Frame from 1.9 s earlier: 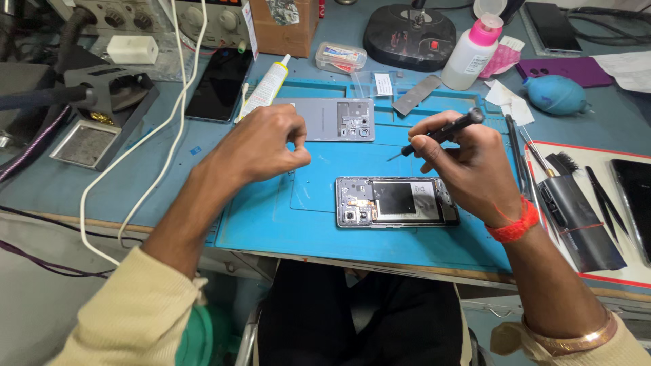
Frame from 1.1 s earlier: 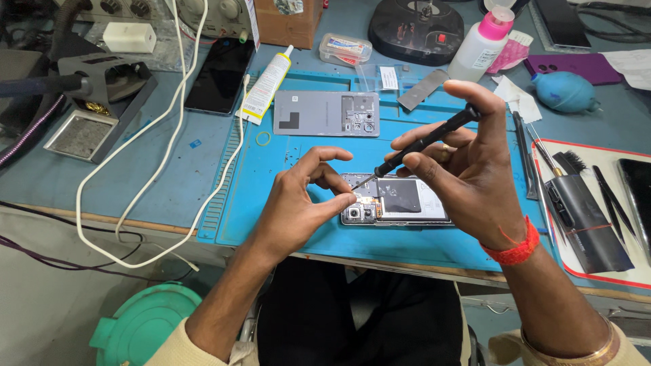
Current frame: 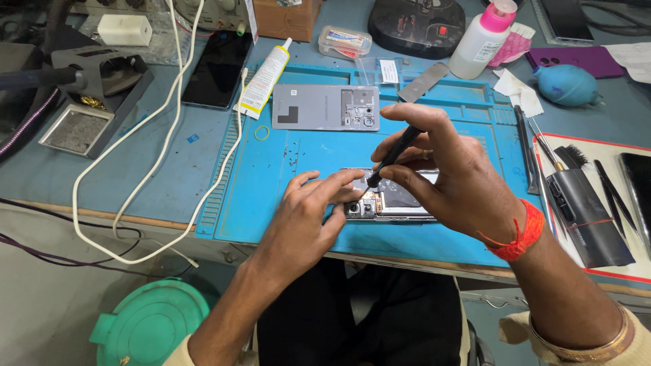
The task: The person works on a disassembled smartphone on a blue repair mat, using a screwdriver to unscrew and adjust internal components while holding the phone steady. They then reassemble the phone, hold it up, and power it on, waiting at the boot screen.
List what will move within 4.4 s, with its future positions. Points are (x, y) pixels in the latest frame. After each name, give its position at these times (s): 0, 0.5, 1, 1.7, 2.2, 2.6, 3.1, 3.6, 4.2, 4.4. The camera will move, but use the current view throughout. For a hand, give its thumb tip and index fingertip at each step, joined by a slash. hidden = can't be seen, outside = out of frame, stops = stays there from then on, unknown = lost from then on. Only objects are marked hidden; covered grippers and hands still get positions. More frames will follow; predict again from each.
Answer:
black precision screwdriver: (395, 153) (383, 164) (374, 155) (378, 151) (373, 155) (376, 158) (386, 151) (391, 150) (391, 152) (405, 144)
left hand: (341, 209)/(363, 174) (340, 209)/(357, 171) (321, 195)/(330, 166) (323, 197)/(333, 175) (324, 196)/(334, 175) (323, 197)/(334, 175) (278, 156)/(285, 133) (287, 147)/(283, 144) (290, 140)/(288, 134) (335, 186)/(336, 159)
right hand: (384, 171)/(390, 114) (382, 177)/(371, 124) (364, 172)/(353, 117) (366, 170)/(367, 117) (357, 180)/(356, 131) (365, 182)/(358, 138) (371, 174)/(378, 118) (377, 168)/(390, 113) (379, 170)/(387, 114) (396, 158)/(420, 96)

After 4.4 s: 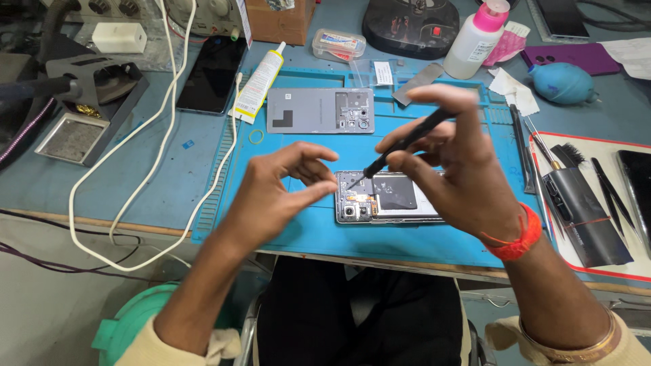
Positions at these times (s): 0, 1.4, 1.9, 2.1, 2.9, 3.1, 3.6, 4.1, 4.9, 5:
black precision screwdriver: (401, 146) (384, 181) (377, 189) (376, 184) (377, 187) (377, 183) (376, 187) (387, 178) (380, 183) (383, 182)
left hand: (332, 188)/(333, 162) (350, 229)/(361, 189) (346, 222)/(355, 191) (335, 216)/(345, 191) (285, 170)/(288, 156) (291, 170)/(290, 163) (350, 238)/(349, 176) (309, 182)/(303, 157) (287, 172)/(286, 163) (290, 171)/(288, 164)
right hand: (392, 160)/(414, 98) (384, 199)/(378, 150) (385, 201)/(366, 159) (371, 202)/(368, 151) (369, 202)/(358, 162) (366, 201)/(366, 155) (374, 206)/(362, 162) (379, 200)/(381, 148) (374, 203)/(370, 151) (374, 205)/(373, 149)

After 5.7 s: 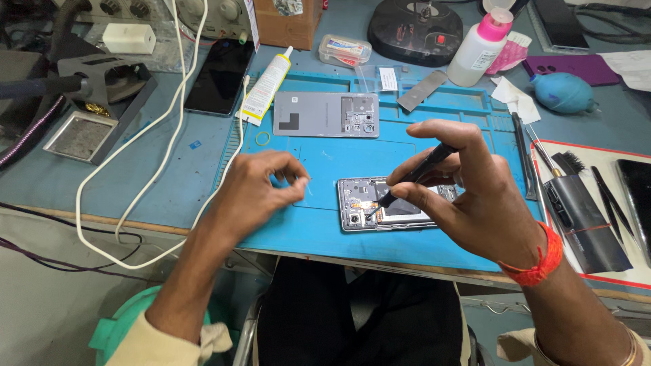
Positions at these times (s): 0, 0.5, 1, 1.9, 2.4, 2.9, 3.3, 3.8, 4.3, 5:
black precision screwdriver: (415, 176) (386, 182) (386, 172) (410, 181) (411, 185) (404, 183) (407, 171) (406, 183) (419, 162) (415, 160)
left hand: (302, 187)/(300, 180) (322, 219)/(331, 180) (334, 223)/(341, 175) (364, 224)/(376, 181) (366, 232)/(384, 188) (362, 226)/(378, 193) (320, 191)/(330, 166) (329, 209)/(323, 199) (327, 205)/(321, 199) (362, 197)/(363, 168)
right hand: (397, 192)/(416, 132) (371, 199)/(383, 142) (372, 189)/(395, 132) (404, 196)/(415, 139) (402, 201)/(412, 148) (399, 198)/(395, 146) (393, 185)/(405, 137) (403, 197)/(398, 155) (413, 177)/(433, 137) (402, 174)/(420, 128)

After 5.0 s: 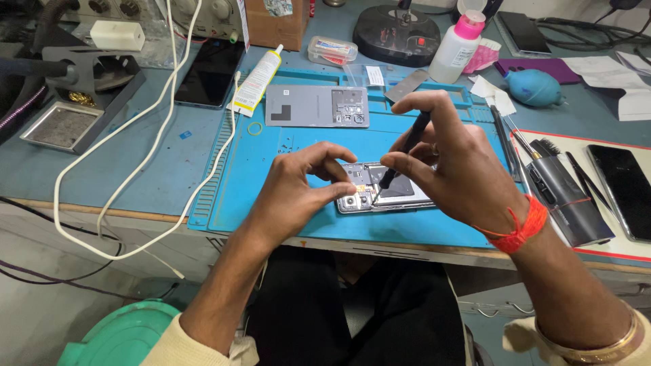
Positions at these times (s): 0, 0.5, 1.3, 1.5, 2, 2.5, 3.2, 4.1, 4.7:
black precision screwdriver: (405, 148) (415, 134) (410, 131) (405, 131) (393, 136) (399, 130) (395, 128) (395, 130) (397, 119)
left hand: (354, 189)/(354, 159) (360, 191)/(363, 153) (367, 179)/(381, 148) (353, 190)/(374, 157) (353, 188)/(367, 153) (280, 152)/(281, 136) (286, 154)/(280, 148) (340, 180)/(335, 155) (340, 181)/(333, 152)
right hand: (393, 163)/(409, 116) (401, 141)/(431, 88) (397, 140)/(420, 86) (390, 141)/(408, 90) (387, 147)/(375, 100) (390, 139)/(406, 94) (386, 144)/(403, 97) (384, 141)/(394, 98) (382, 127)/(409, 74)

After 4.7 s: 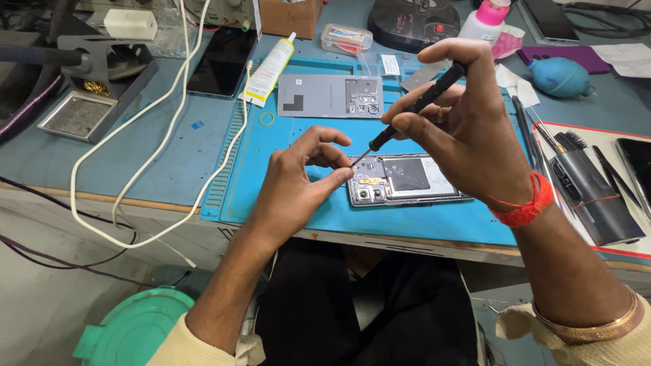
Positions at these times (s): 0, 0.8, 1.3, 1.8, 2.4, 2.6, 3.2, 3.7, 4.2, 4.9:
black precision screwdriver: (413, 110) (386, 126) (351, 121) (360, 117) (375, 123) (375, 123) (371, 126) (366, 129) (370, 124) (371, 126)
left hand: (352, 173)/(346, 144) (354, 182)/(353, 155) (347, 173)/(340, 140) (352, 173)/(348, 140) stops
right hand: (397, 118)/(427, 62) (376, 141)/(379, 87) (357, 147)/(348, 101) (358, 143)/(375, 65) (370, 149)/(384, 67) (371, 149)/(384, 66) (363, 140)/(376, 70) (368, 149)/(371, 90) (361, 150)/(377, 76) (364, 141)/(379, 71)

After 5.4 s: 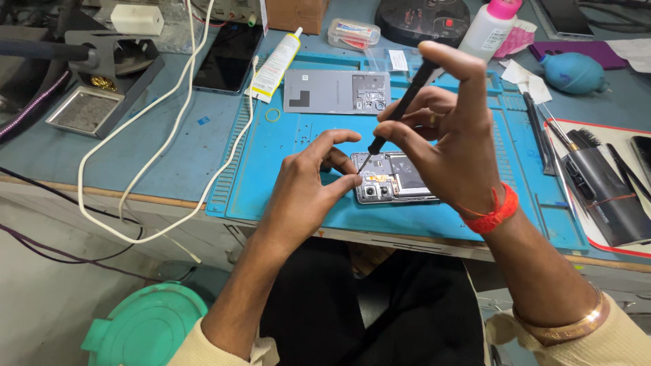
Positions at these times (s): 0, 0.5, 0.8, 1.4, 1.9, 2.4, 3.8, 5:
black precision screwdriver: (399, 111) (404, 107) (400, 100) (375, 99) (365, 100) (371, 99) (368, 99) (407, 100)
left hand: (360, 181)/(357, 137) (362, 176)/(356, 136) (359, 170)/(355, 132) (333, 166)/(351, 128) (327, 157)/(335, 124) (325, 157)/(318, 155) (343, 151)/(343, 125) (363, 160)/(382, 116)
right hand: (382, 125)/(427, 55) (385, 119)/(439, 44) (390, 117)/(434, 35) (368, 109)/(392, 40) (366, 115)/(371, 53) (353, 107)/(381, 40) (359, 109)/(382, 45) (401, 109)/(430, 45)

